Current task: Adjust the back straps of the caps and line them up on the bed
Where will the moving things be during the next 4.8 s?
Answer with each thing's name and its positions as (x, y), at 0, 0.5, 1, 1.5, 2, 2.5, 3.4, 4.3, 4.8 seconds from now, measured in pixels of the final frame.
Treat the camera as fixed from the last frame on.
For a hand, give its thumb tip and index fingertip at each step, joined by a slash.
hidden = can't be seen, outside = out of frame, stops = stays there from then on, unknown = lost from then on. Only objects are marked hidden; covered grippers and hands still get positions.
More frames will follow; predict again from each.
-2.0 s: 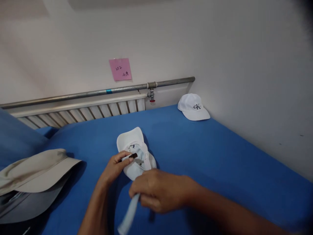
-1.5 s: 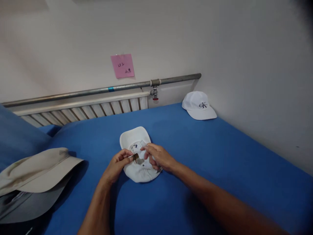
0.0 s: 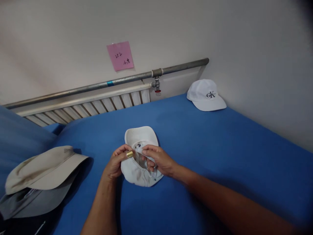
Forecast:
left hand: (132, 153)/(131, 152) (132, 154)/(133, 153) (134, 155)/(134, 154) (136, 155)/(134, 154) (137, 154)/(136, 153) (135, 156)/(134, 153) (136, 160)/(134, 156) (135, 162)/(134, 157) (139, 161)/(137, 157)
right hand: (141, 151)/(142, 153) (140, 154)/(141, 156) (140, 157)/(141, 158) (140, 157)/(141, 158) (140, 157)/(141, 158) (143, 155)/(143, 152) (144, 162)/(142, 154) stops

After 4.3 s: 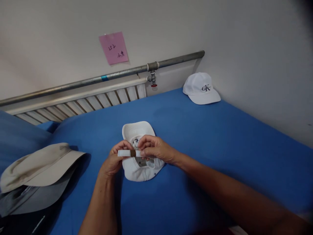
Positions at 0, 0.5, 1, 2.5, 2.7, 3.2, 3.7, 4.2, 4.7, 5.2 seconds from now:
left hand: (132, 154)/(131, 150) (136, 154)/(134, 150) (137, 154)/(135, 151) (134, 158)/(126, 161) (134, 158)/(127, 161) (130, 155)/(133, 149) (140, 162)/(144, 161) (132, 152)/(137, 145) (136, 152)/(137, 143) (139, 153)/(139, 144)
right hand: (141, 155)/(140, 147) (140, 154)/(140, 148) (141, 156)/(140, 149) (138, 157)/(142, 160) (138, 156)/(143, 160) (141, 152)/(145, 155) (148, 153)/(151, 154) (149, 151)/(150, 152) (143, 159)/(145, 159) (147, 155)/(150, 159)

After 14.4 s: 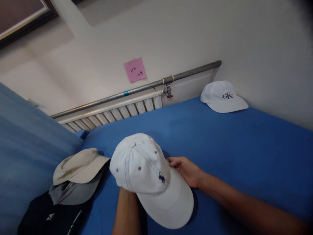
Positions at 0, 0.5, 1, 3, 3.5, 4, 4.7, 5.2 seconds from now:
white cap with small polo logo: (149, 178) (159, 154) (146, 148) (195, 100) (196, 101) (194, 104) stops
beige cap: (80, 166) (80, 166) (80, 166) hidden hidden hidden (77, 168) (87, 152)
right hand: (171, 166)/(170, 163) (177, 153)/(177, 150) (171, 155)/(166, 153) (205, 107)/(206, 106) (214, 106)/(211, 107) (208, 122)/(208, 119) (175, 148)/(173, 148) (175, 148)/(173, 149)

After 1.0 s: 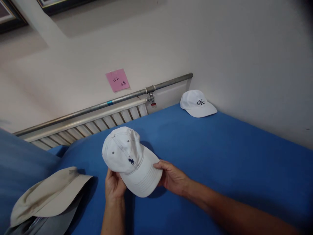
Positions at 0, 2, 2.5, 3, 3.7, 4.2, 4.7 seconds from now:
white cap with small polo logo: (130, 160) (175, 107) (175, 108) (174, 111) stops
beige cap: (50, 194) hidden hidden hidden (44, 197) (58, 175) (137, 147)
right hand: (154, 164)/(150, 162) (183, 113)/(184, 113) (191, 112)/(188, 113) (187, 127)/(187, 124) (159, 156)/(157, 156) (159, 156)/(157, 157) (165, 153)/(162, 151)

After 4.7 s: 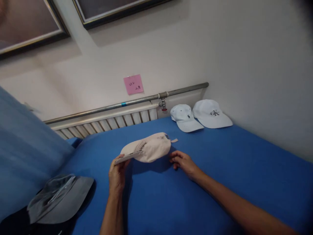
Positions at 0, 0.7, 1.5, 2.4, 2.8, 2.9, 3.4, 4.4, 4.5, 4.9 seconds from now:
beige cap: (147, 148) (150, 165) (151, 164) (152, 173) (152, 173) (153, 172) (151, 169) stops
left hand: (123, 160)/(121, 158) (127, 157)/(122, 151) (154, 176)/(152, 164) (143, 169)/(143, 166) (148, 175)/(148, 172) (147, 172)/(149, 172) (141, 167)/(143, 166) (144, 171)/(144, 168) stops
right hand: (172, 159)/(170, 156) (172, 165)/(167, 154) (175, 165)/(170, 157) (168, 182)/(165, 185) (165, 163)/(160, 164) (165, 161)/(162, 162) (155, 164)/(154, 165) (152, 170)/(152, 172) stops

